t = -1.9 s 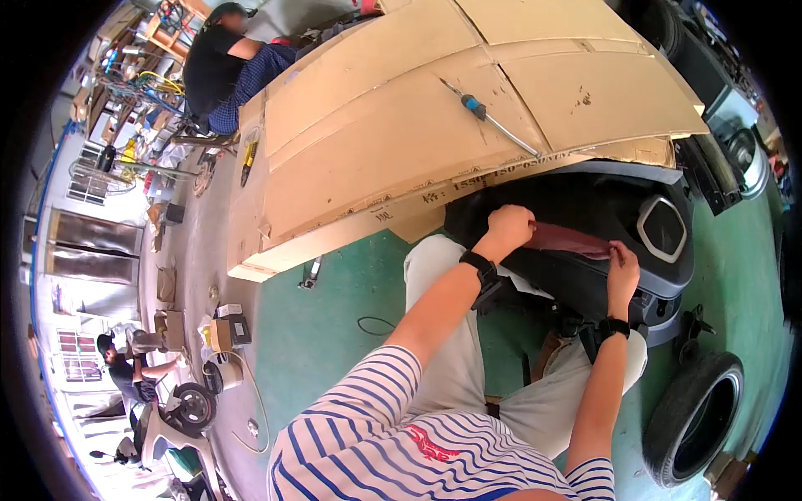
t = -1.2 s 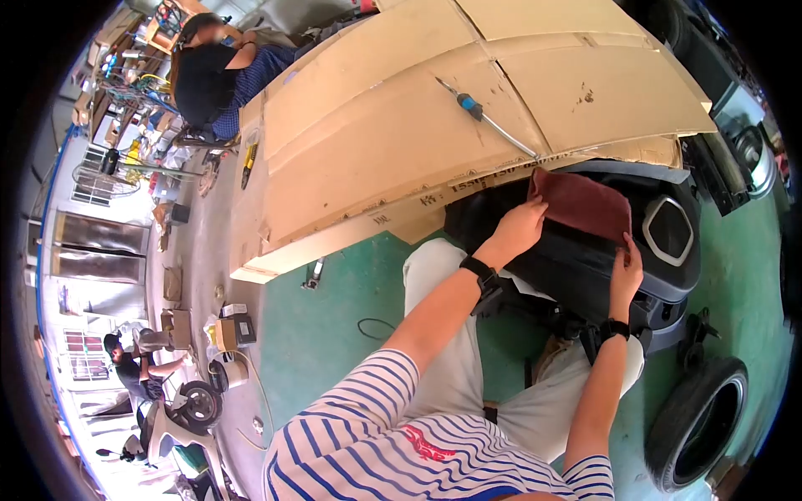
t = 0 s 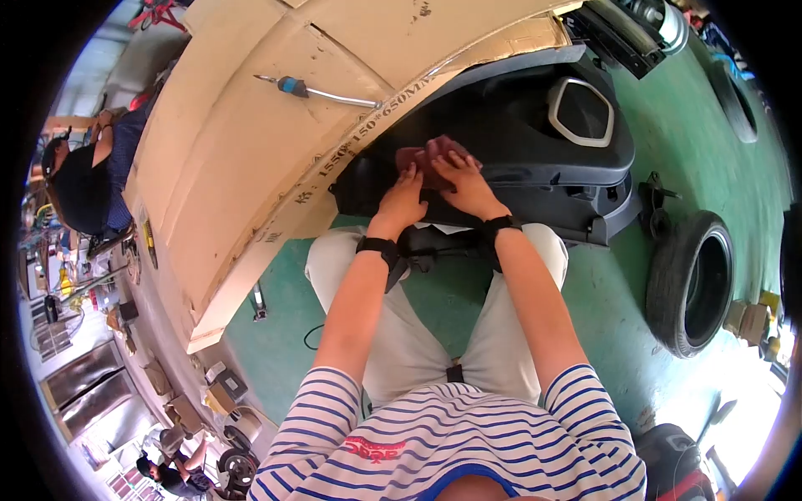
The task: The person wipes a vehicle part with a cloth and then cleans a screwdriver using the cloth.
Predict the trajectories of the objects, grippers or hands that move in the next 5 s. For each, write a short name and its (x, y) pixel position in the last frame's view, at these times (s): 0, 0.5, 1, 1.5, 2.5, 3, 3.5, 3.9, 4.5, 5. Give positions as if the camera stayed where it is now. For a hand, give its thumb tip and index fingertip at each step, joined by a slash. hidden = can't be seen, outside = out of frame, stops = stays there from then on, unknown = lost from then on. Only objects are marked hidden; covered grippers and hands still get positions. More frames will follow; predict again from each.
dark red cloth: (431, 160) (453, 158) (467, 152) (427, 162) (435, 202) (422, 179) (449, 169) (449, 169) (437, 148) (387, 149)
left hand: (424, 203)/(419, 171) (459, 182)/(452, 152) (470, 193)/(471, 166) (435, 184)/(436, 159) (427, 196)/(425, 195) (405, 172)/(395, 169) (420, 212)/(421, 202) (423, 216)/(421, 211) (419, 207)/(420, 201) (404, 209)/(401, 195)
right hand: (449, 190)/(439, 159) (484, 182)/(476, 164) (480, 174)/(480, 154) (433, 177)/(431, 165) (451, 207)/(451, 195) (469, 171)/(467, 168) (480, 195)/(490, 189) (474, 205)/(481, 198) (434, 183)/(436, 141) (386, 169)/(373, 144)

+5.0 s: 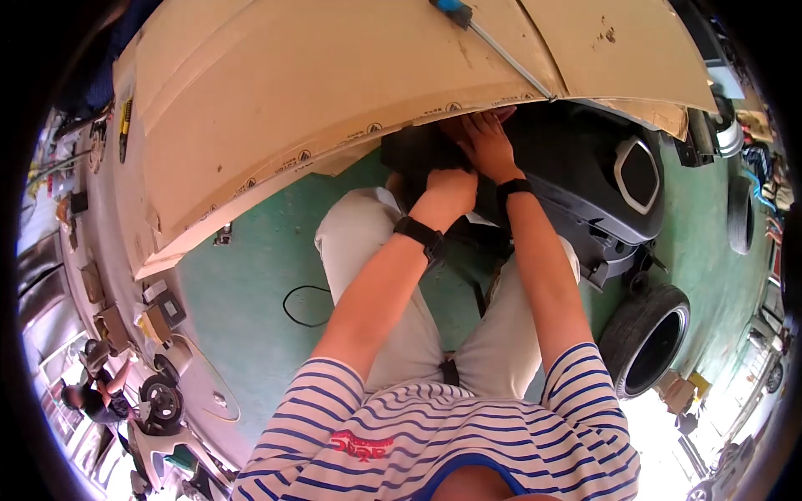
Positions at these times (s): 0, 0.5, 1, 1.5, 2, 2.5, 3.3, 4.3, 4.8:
dark red cloth: (474, 121) (494, 128) (532, 157) (549, 164) (538, 154) (501, 140) (549, 173) (544, 177) (556, 176)
left hand: (469, 193)/(467, 176) (488, 188)/(481, 168) (502, 188)/(507, 152) (525, 204)/(550, 176) (515, 197)/(533, 167) (484, 189)/(498, 150) (549, 135)/(554, 148) (551, 144)/(557, 148) (566, 187)/(578, 170)
right hand: (460, 141)/(462, 109) (497, 163)/(487, 135) (541, 198)/(552, 165) (553, 202)/(561, 180) (540, 179)/(537, 164) (505, 166)/(504, 152) (569, 186)/(576, 163) (604, 174)/(594, 167) (566, 191)/(560, 174)

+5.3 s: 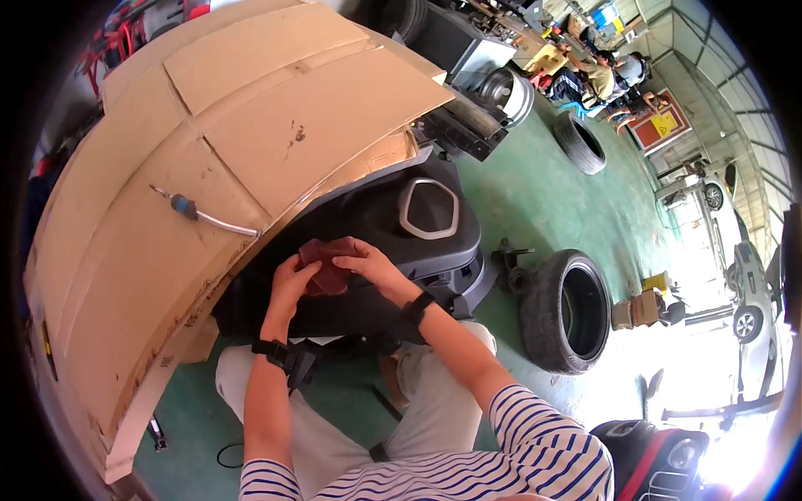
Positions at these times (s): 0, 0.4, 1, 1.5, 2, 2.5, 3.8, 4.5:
dark red cloth: (327, 266) (341, 255) (333, 249) (326, 243) (341, 261) (323, 253) (349, 355) (345, 364)
left hand: (318, 262)/(318, 257) (297, 258)/(299, 248) (291, 248)/(290, 242) (286, 243)/(278, 234) (303, 274)/(298, 265) (315, 296)/(309, 271) (339, 352)/(344, 347) (325, 354)/(316, 327)
right hand: (335, 259)/(332, 251) (364, 232)/(364, 225) (374, 238)/(371, 224) (378, 235)/(376, 227) (380, 282)/(377, 265) (344, 292)/(331, 257) (370, 383)/(358, 362) (372, 367)/(354, 366)

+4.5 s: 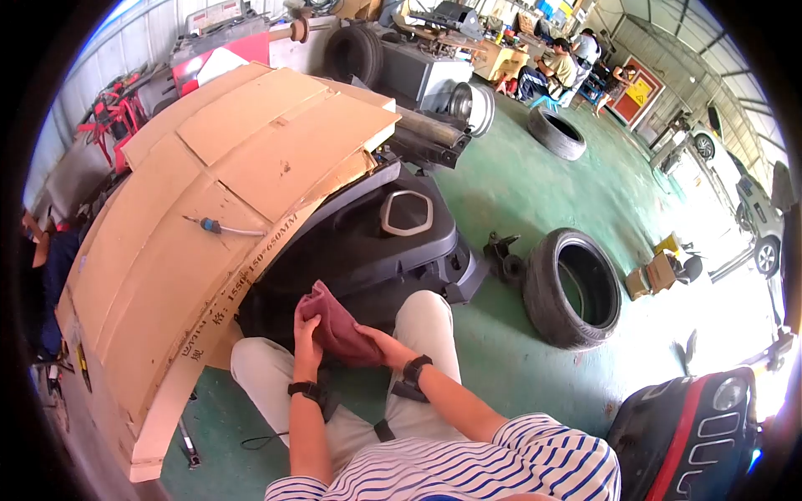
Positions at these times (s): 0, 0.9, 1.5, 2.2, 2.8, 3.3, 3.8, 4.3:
dark red cloth: (336, 326) (348, 331) (347, 332) (346, 329) (351, 326) (347, 339) (353, 344) (346, 340)
left hand: (317, 314)/(311, 298) (311, 331)/(300, 316) (306, 342)/(308, 326) (309, 323)/(309, 322) (342, 338)/(339, 341) (336, 336)/(342, 330) (344, 336)/(342, 320) (345, 335)/(342, 323)
right hand: (358, 326)/(346, 332) (372, 315)/(366, 312) (376, 310)/(375, 312) (380, 312)/(372, 310) (360, 324)/(361, 312) (355, 327)/(355, 319) (359, 325)/(360, 318) (355, 331)/(356, 328)

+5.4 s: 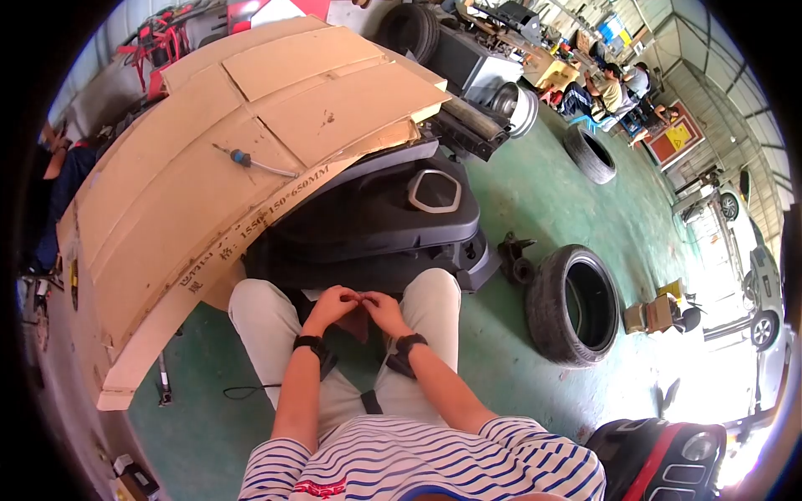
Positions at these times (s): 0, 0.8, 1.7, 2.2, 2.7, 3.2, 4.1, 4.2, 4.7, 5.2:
dark red cloth: (357, 317) (354, 309) (366, 199) (355, 242) (354, 241) hidden hidden hidden (351, 265) (330, 324)
left hand: (355, 304)/(355, 297) (345, 308)/(340, 299) (337, 195)/(339, 194) (337, 280)/(341, 276) (338, 258)/(335, 256) (352, 240)/(350, 219) (345, 218)/(341, 204) (344, 222)/(339, 207) (346, 271)/(343, 261) (335, 317)/(325, 316)
right hand: (364, 300)/(362, 294) (366, 295)/(363, 291) (397, 186)/(395, 180) (373, 275)/(372, 272) (370, 257)/(367, 259) (354, 237)/(354, 217) (344, 213)/(346, 198) (344, 215)/(348, 197) (351, 269)/(349, 260) (342, 310)/(344, 300)

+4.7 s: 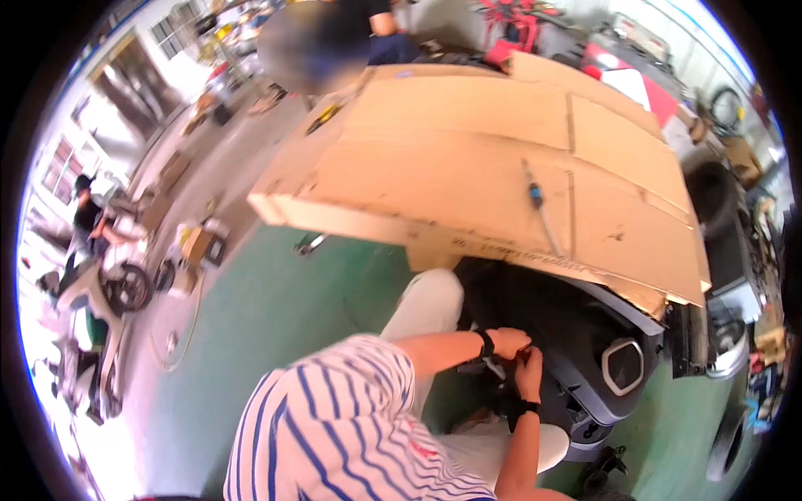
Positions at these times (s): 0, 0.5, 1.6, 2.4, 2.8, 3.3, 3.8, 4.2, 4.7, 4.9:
dark red cloth: (523, 353) (465, 374) (498, 372) (497, 369) (501, 368) (500, 370) (498, 372) (516, 367) (547, 342) (546, 339)
left hand: (515, 354)/(521, 345) (474, 375)/(468, 364) (494, 336)/(491, 340) (468, 373)/(477, 358) (473, 363)/(477, 361) (474, 362)/(478, 359) (475, 364)/(478, 362) (499, 352)/(497, 349) (502, 341)/(525, 326) (507, 340)/(526, 326)
right hand: (519, 356)/(526, 349) (483, 377)/(492, 373) (534, 382)/(530, 379) (525, 373)/(531, 366) (521, 376)/(525, 373) (525, 377)/(527, 373) (527, 376)/(526, 381) (548, 376)/(547, 380) (544, 375)/(557, 371) (546, 365)/(570, 358)

